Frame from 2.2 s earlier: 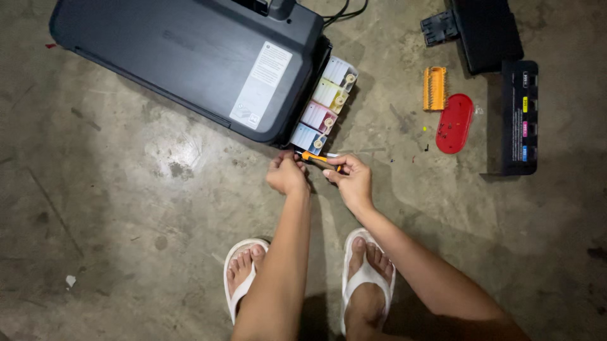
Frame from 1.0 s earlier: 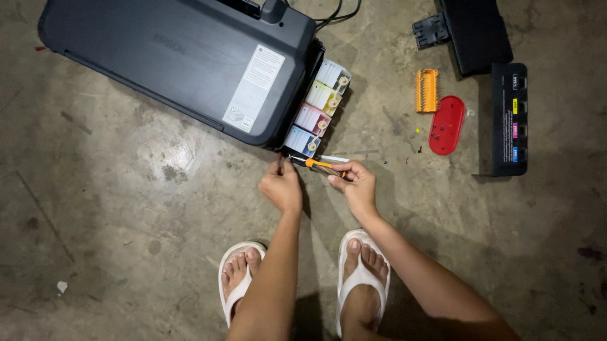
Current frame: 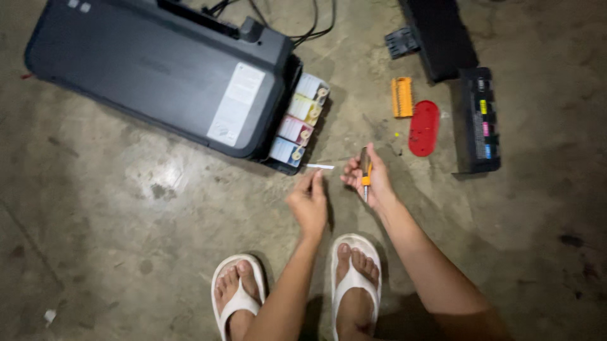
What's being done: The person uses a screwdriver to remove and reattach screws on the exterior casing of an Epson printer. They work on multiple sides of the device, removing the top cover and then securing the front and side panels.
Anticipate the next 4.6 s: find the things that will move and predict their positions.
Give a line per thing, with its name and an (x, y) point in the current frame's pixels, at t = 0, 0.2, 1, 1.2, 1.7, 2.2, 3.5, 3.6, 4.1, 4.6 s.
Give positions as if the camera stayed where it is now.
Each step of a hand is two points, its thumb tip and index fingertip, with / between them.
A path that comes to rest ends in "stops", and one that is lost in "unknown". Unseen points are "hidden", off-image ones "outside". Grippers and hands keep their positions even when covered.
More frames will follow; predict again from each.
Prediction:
orange-handled screwdriver: (366, 173) (370, 174) (423, 164) (430, 153) (413, 150) (359, 76) (339, 76) (338, 76) (333, 82) (329, 85)
left hand: (317, 173)/(316, 168) (348, 163)/(346, 156) (356, 159)/(355, 144) (348, 159)/(347, 147) (333, 140)/(331, 134) (305, 97)/(308, 84) (312, 30)/(308, 31) (312, 30)/(308, 31) (312, 34)/(305, 37) (313, 35)/(303, 40)
right hand: (371, 146)/(357, 159) (367, 153)/(355, 158) (414, 143)/(416, 148) (419, 140)/(422, 145) (434, 127)/(417, 131) (382, 73)/(367, 77) (351, 71)/(345, 75) (351, 70)/(345, 76) (351, 72)/(341, 91) (340, 84)/(337, 94)

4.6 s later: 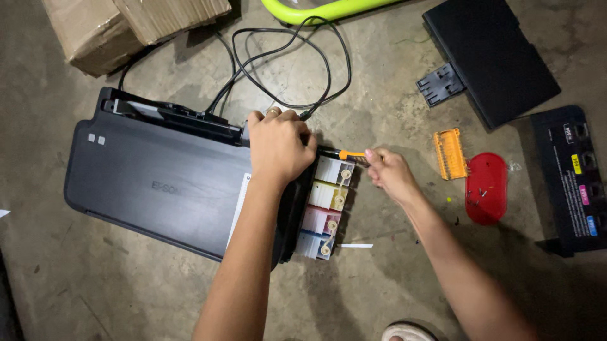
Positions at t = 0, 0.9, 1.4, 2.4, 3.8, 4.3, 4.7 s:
orange-handled screwdriver: (353, 154) (352, 154) (354, 154) (353, 153) (356, 151) (369, 140) (389, 151)
left hand: (314, 134)/(304, 140) (316, 137)/(305, 142) (313, 136)/(304, 142) (311, 137)/(302, 142) (315, 138)/(304, 142) (313, 142)/(309, 141) (328, 130)/(320, 122)
right hand: (366, 153)/(364, 163) (368, 140)/(371, 141) (363, 154)/(366, 141) (364, 152)/(361, 145) (365, 149)/(364, 139) (377, 147)/(383, 131) (399, 155)/(406, 139)

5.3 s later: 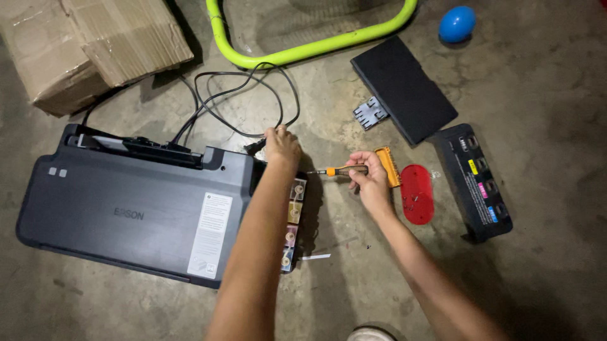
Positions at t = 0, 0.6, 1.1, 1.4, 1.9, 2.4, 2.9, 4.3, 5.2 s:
orange-handled screwdriver: (341, 170) (350, 171) (347, 169) (332, 170) (311, 175) (308, 175) (310, 172) stops
left hand: (293, 153)/(292, 143) (287, 154)/(287, 150) (283, 160)/(284, 154) (289, 153)/(289, 152) (288, 161)/(288, 157) (284, 167)/(287, 155) (284, 165)/(280, 161) (281, 158)/(277, 158) (282, 157)/(277, 155)
right hand: (351, 171)/(355, 156) (362, 169)/(367, 153) (358, 169)/(363, 154) (342, 167)/(346, 156) (315, 171)/(318, 165) (313, 171)/(315, 165) (318, 167)/(318, 164) (323, 166)/(322, 166) (323, 172)/(322, 169)

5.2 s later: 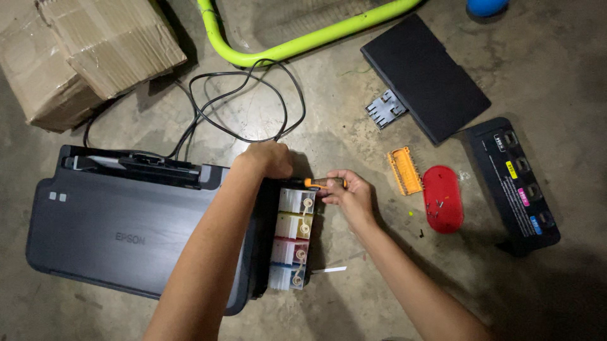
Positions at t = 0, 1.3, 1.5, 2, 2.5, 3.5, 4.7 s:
orange-handled screwdriver: (320, 183) (324, 176) (326, 175) (329, 174) (334, 177) (449, 242) (310, 189)
left hand: (284, 167)/(280, 163) (285, 167)/(287, 161) (286, 165)/(288, 159) (287, 167)/(289, 163) (285, 170)/(283, 162) (419, 210)/(412, 203) (247, 213)/(248, 201)
right hand: (329, 181)/(328, 177) (330, 182)/(335, 171) (333, 181)/(338, 168) (337, 179)/(344, 164) (342, 180)/(349, 164) (447, 210)/(451, 199) (317, 204)/(297, 186)

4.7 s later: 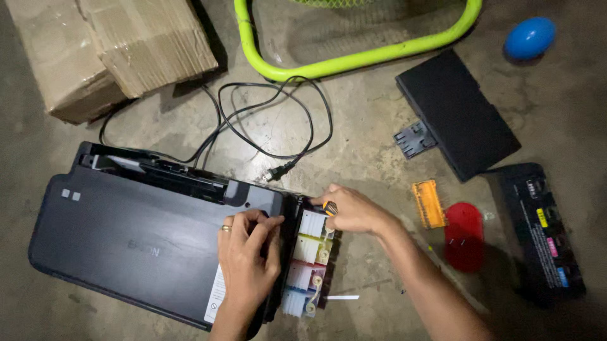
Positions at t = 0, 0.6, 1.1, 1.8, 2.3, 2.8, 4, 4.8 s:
orange-handled screwdriver: (330, 208) (338, 198) outside outside outside outside (218, 225) (211, 203)
black Epson printer: (169, 244) (169, 244) (155, 256) (162, 262) (168, 280) (187, 296) (199, 286) (183, 280)
left hand: (275, 230)/(279, 218) (244, 237)/(235, 214) (232, 208)/(206, 195) (242, 210)/(215, 199) (245, 218)/(215, 208) (246, 227)/(216, 220) (113, 240)/(112, 222) (98, 233)/(95, 218)
right hand: (337, 226)/(316, 203) (335, 215)/(324, 195) (272, 308)/(268, 317) (293, 300)/(283, 302) (314, 307)/(315, 307) (345, 304)/(348, 301) (145, 224)/(180, 209) (143, 217)/(178, 205)

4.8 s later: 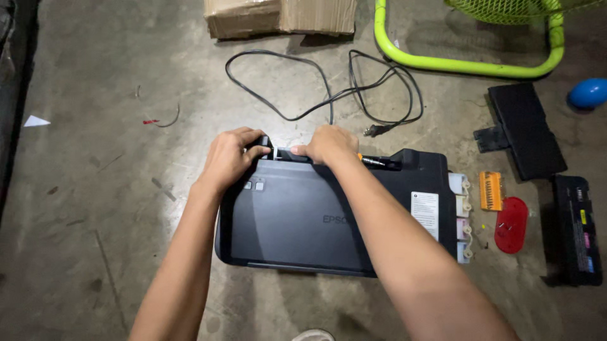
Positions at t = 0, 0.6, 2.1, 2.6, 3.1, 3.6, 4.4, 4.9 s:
orange-handled screwdriver: (363, 158) hidden hidden hidden hidden (510, 236) (378, 308) (366, 296)
black Epson printer: (340, 213) (342, 211) (350, 217) (349, 217) (348, 221) (348, 220) (351, 220) (350, 212)
left hand: (268, 150)/(264, 137) (272, 149)/(269, 135) (406, 159)/(385, 158) (410, 162)/(383, 161) (410, 169)/(378, 161) (415, 173)/(387, 171) (250, 261)/(226, 257) (264, 250)/(276, 244)
right hand: (293, 151)/(320, 152) (276, 139)/(293, 156) (417, 155)/(437, 153) (423, 180)/(440, 159) (435, 175)/(448, 156) (484, 187)/(482, 174) (400, 298)/(412, 290) (383, 279)/(383, 259)

